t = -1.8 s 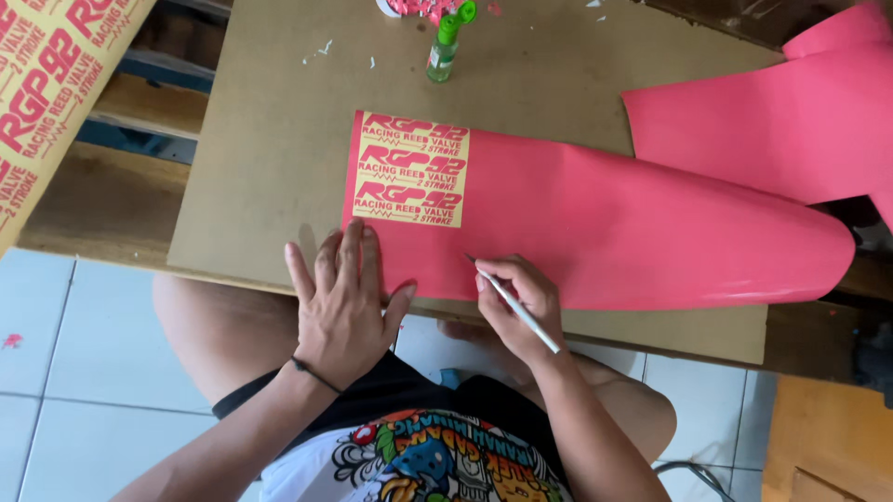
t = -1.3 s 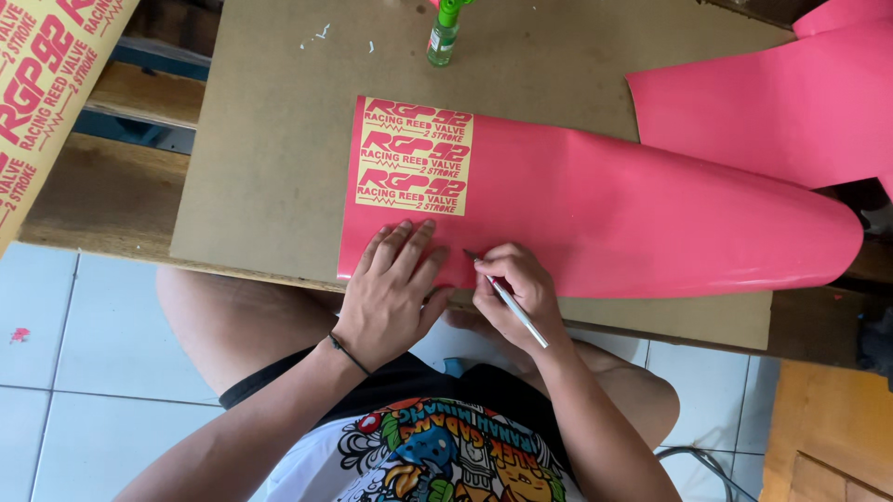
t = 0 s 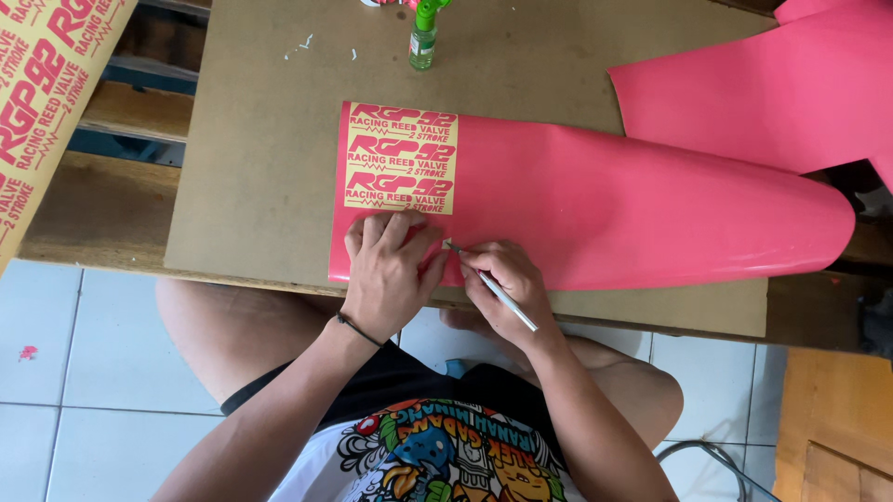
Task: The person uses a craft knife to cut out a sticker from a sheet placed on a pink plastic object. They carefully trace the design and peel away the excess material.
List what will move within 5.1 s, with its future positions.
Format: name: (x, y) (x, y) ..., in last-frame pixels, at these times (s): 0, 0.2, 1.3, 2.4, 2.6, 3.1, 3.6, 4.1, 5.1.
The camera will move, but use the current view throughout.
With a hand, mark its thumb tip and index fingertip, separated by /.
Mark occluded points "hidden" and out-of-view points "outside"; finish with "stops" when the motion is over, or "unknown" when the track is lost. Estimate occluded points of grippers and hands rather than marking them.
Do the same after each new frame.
silver craft knife: (497, 289) (510, 289) (499, 283) (505, 284) (499, 294) (492, 294) (490, 294) (479, 301) (482, 300)
strip of excess pink vinyl: hidden hidden (440, 230) (433, 246) (433, 243) (429, 248) (429, 247) (426, 245) (419, 245)
left hand: (442, 256)/(436, 239) (446, 247)/(440, 247) (427, 238)/(426, 243) (429, 236)/(421, 243) (425, 235)/(417, 240) (418, 235)/(414, 240) (417, 236)/(415, 239) (413, 235)/(413, 240) (407, 228)/(407, 231)
right hand: (464, 266)/(461, 262) (476, 262)/(475, 252) (467, 258)/(466, 249) (474, 259)/(474, 243) (469, 264)/(470, 255) (469, 262)/(468, 256) (466, 262)/(464, 256) (442, 279)/(441, 270) (446, 279)/(445, 272)

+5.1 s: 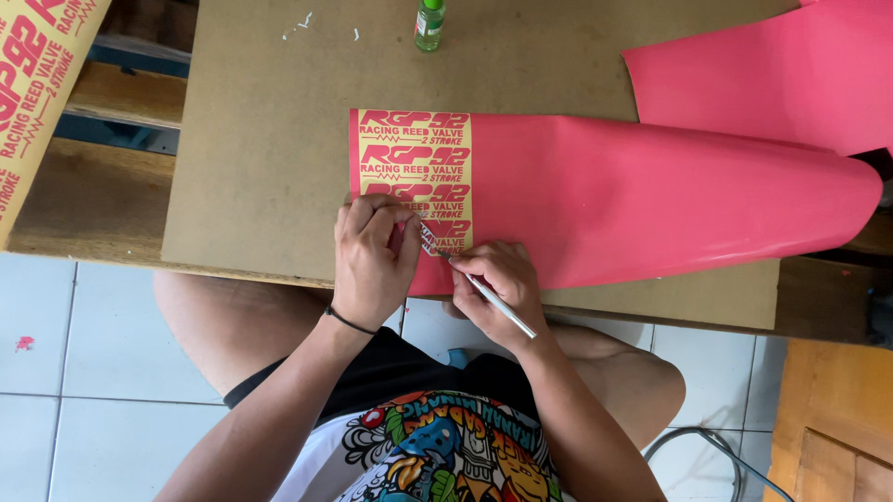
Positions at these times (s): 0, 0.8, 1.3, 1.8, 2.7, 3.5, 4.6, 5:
right hand: (453, 272)/(452, 265) (473, 265)/(470, 249) (456, 275)/(454, 268) (455, 276)/(451, 265) (455, 274)/(451, 263) (457, 273)/(452, 264) (448, 257)/(447, 246) (452, 277)/(452, 269)

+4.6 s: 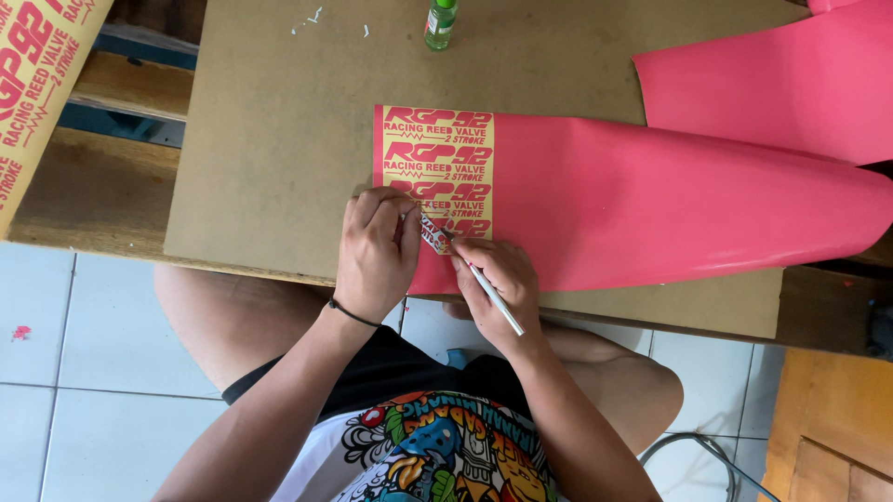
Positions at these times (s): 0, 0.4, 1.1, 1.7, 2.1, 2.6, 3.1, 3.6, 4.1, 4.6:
silver craft knife: (488, 289) (498, 301) (503, 295) (484, 306) (488, 304) (486, 304) (486, 304) (486, 303) (486, 303) (463, 307)
strip of excess pink vinyl: (433, 233) (429, 231) (419, 227) (427, 230) (431, 233) (434, 233) (433, 232) (424, 231) (410, 227) (409, 227)
left hand: (413, 209)/(412, 216) (410, 207)/(409, 214) (395, 206)/(395, 214) (407, 206)/(406, 214) (411, 211)/(411, 215) (417, 213)/(414, 218) (417, 213)/(414, 218) (404, 209)/(401, 214) (382, 205)/(379, 213) (380, 204)/(377, 215)
right hand: (454, 257)/(453, 246) (457, 277)/(458, 269) (470, 263)/(471, 250) (450, 270)/(450, 265) (457, 268)/(458, 267) (457, 268)/(457, 267) (458, 269)/(458, 268) (459, 268)/(458, 267) (459, 269)/(458, 267) (436, 266)/(427, 242)

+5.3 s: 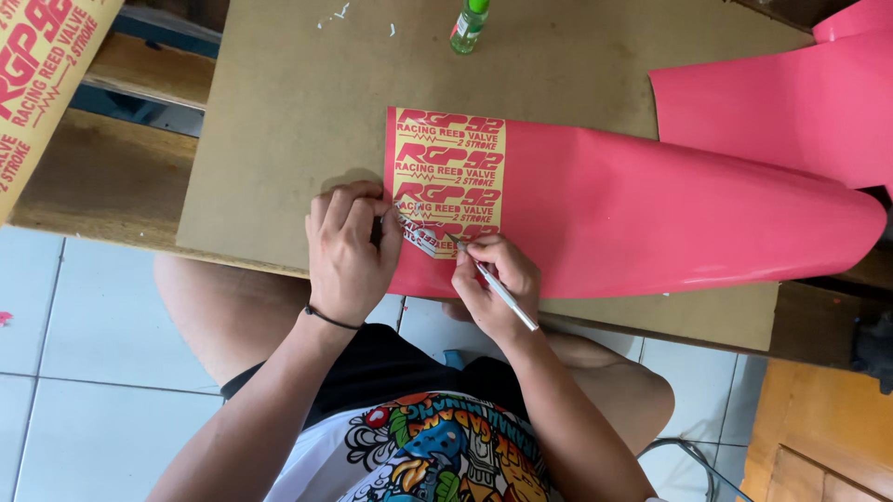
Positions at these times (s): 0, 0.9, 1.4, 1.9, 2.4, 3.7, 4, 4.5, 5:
strip of excess pink vinyl: (417, 234) (412, 234) (410, 233) (406, 231) (401, 228) (399, 229) stops
left hand: (389, 213)/(386, 220) (383, 207)/(378, 215) (381, 206)/(378, 214) (373, 203)/(369, 214) (366, 204)/(362, 215) (360, 203)/(358, 212) stops
right hand: (464, 255)/(468, 254) (456, 252)/(458, 251) (458, 257)/(463, 255) (456, 260)/(459, 259) (452, 263)/(455, 262) (448, 265)/(451, 264) (457, 255)/(462, 250) (447, 257)/(453, 254) (444, 257)/(449, 254)

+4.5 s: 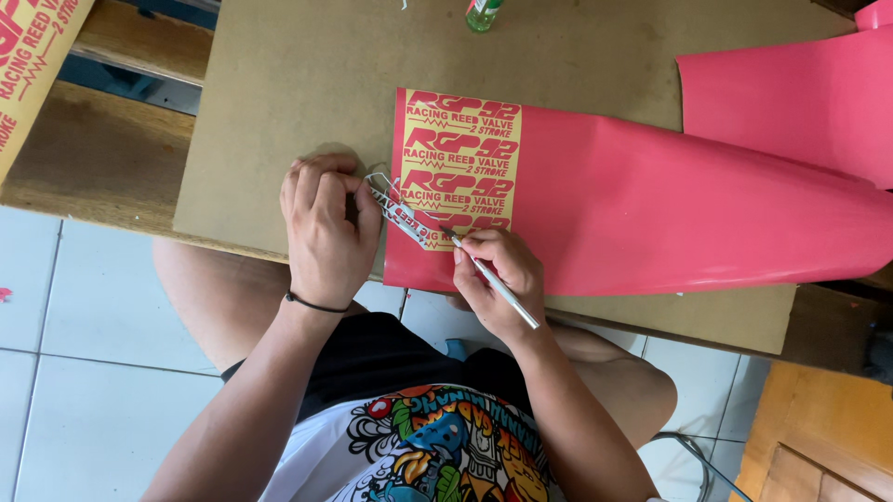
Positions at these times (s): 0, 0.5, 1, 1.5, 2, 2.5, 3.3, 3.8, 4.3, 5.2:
strip of excess pink vinyl: (399, 216) (399, 216) (400, 219) (396, 218) (393, 213) (387, 213) (387, 212) (387, 210) (387, 209) (376, 208)
left hand: (362, 185)/(357, 196) (362, 186)/(357, 195) (362, 186)/(357, 196) (353, 186)/(348, 197) (348, 184)/(343, 195) (340, 183)/(337, 194) (339, 182)/(335, 196) (343, 182)/(338, 192) (341, 182)/(335, 194) (325, 177)/(322, 189)
right hand: (456, 249)/(462, 247) (452, 248)/(458, 246) (440, 263)/(443, 251) (450, 257)/(456, 250) (449, 255)/(455, 248) (454, 259)/(453, 242) (450, 265)/(447, 253) stops

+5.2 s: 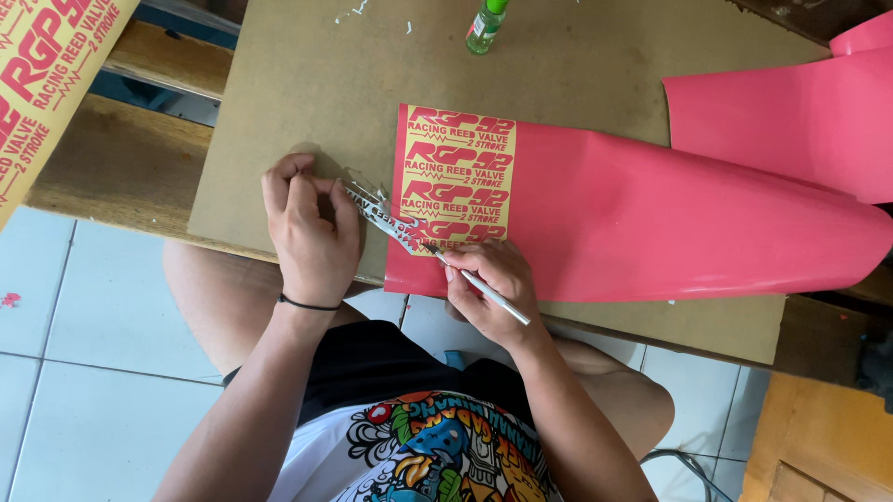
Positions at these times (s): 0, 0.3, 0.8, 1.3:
strip of excess pink vinyl: (380, 216) (374, 212) (361, 209) (315, 188)
left hand: (332, 186)/(329, 197) (326, 183)/(320, 195) (306, 176)/(307, 185) (253, 157)/(256, 165)

